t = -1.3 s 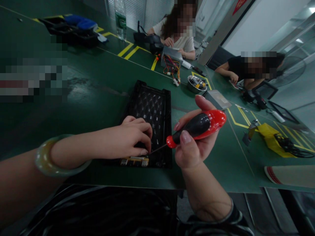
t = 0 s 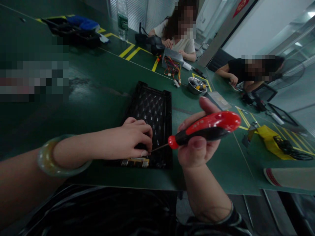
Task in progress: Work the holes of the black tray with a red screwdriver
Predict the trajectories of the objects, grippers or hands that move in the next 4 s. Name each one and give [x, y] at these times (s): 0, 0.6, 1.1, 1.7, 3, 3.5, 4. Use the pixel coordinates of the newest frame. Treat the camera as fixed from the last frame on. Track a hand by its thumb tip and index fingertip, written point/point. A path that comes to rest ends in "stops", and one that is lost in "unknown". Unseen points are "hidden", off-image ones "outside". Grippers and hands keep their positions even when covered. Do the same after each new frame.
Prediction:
red and black screwdriver: hidden [182, 114] [194, 121] [204, 123] [179, 124] [193, 123] [201, 122]
left hand: [148, 152]/[148, 154] [143, 122]/[145, 121] [147, 136]/[149, 136] [146, 152]/[148, 152] [151, 146]/[152, 147] [149, 159]/[155, 155] [153, 159]/[155, 158]

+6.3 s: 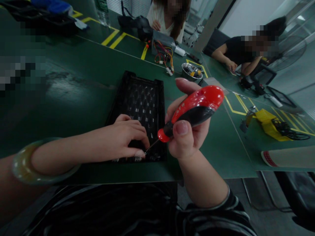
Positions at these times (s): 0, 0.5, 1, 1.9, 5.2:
red and black screwdriver: hidden [178, 116] [176, 114] [147, 100] [215, 129]
black plastic tray: [138, 118] [138, 118] [138, 118] [138, 118] [219, 131]
left hand: [146, 155]/[147, 152] [146, 154]/[148, 152] [146, 155]/[146, 153] [136, 103]/[138, 101] [131, 91]/[129, 87]

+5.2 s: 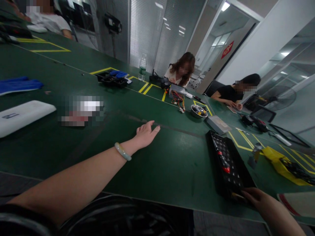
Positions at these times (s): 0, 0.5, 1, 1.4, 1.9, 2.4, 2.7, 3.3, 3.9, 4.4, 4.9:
black plastic tray: [228, 165] [228, 165] [228, 165] [228, 165] [228, 165] [228, 165] [228, 165] [228, 166] [167, 144] [160, 142] [160, 142]
small yellow circuit board with ports: [238, 196] [239, 197] [240, 197] [240, 197] [245, 198] [242, 186] [240, 174] [162, 152] [162, 152] [162, 152] hidden
left hand: [159, 126]/[154, 121] [159, 127]/[155, 122] [160, 128]/[155, 122] [160, 129]/[154, 122] [160, 130]/[155, 123] [160, 131]/[155, 123] [160, 131]/[155, 123] [160, 130]/[156, 123] [155, 120]/[156, 119] [151, 126]/[151, 118] [151, 126]/[150, 118]
right hand: [243, 190]/[243, 193] [242, 186]/[240, 187] [240, 191]/[236, 189] [242, 192]/[237, 188] [242, 190]/[237, 185] [235, 193]/[235, 196] [240, 176]/[237, 173] [243, 170]/[242, 175] [180, 146]/[183, 151] [168, 144]/[168, 139] [144, 167]/[144, 164]

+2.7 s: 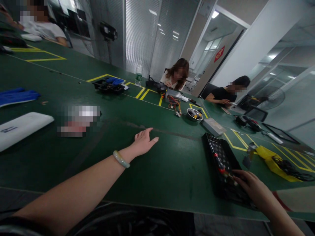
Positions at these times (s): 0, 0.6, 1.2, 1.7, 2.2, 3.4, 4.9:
black plastic tray: [224, 167] [224, 167] [165, 149] [157, 147] stops
small yellow circuit board with ports: [230, 177] [159, 160] [159, 160] [159, 160] hidden [155, 158] [152, 172]
left hand: [158, 137]/[152, 129] [158, 136]/[153, 129] [152, 126]/[153, 124] [149, 131]/[149, 124] stops
right hand: [235, 177]/[233, 173] [238, 171]/[237, 175] [178, 151]/[181, 155] [165, 150]/[165, 144] [143, 173]/[143, 170] [157, 156]/[155, 153] [152, 173]/[150, 175]

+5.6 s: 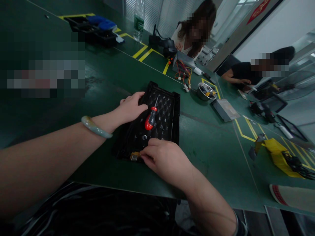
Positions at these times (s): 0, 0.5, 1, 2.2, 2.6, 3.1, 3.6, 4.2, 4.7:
red and black screwdriver: [151, 117] [151, 117] [152, 125] [186, 125] [190, 125] stops
black plastic tray: [154, 125] [154, 125] [154, 137] [157, 136] stops
small yellow circuit board with ports: [140, 157] [144, 173] stops
left hand: [146, 105]/[144, 93] [143, 109]/[145, 94] [145, 117]/[148, 100] [150, 114]/[155, 99] [154, 152]/[158, 144] [144, 154]/[147, 154] [138, 161]/[146, 157] [135, 161]/[141, 161] [134, 162]/[141, 160]
right hand: [143, 156]/[144, 159] [157, 130]/[151, 123] [159, 132]/[146, 125] [188, 127]/[191, 115] [200, 122]/[199, 116] [203, 122]/[200, 119] [200, 122]/[198, 120] [201, 122]/[198, 119] [203, 123]/[200, 120]

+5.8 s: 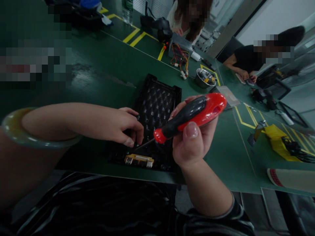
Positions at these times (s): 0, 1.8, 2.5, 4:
red and black screwdriver: [182, 122] [175, 121] [172, 119] [187, 114]
left hand: [133, 144]/[138, 146] [134, 142]/[137, 148] [130, 153]/[136, 149] [130, 147]/[136, 147]
right hand: [188, 125]/[190, 106] [174, 137]/[184, 99] [165, 135]/[177, 96] [182, 120]/[195, 93]

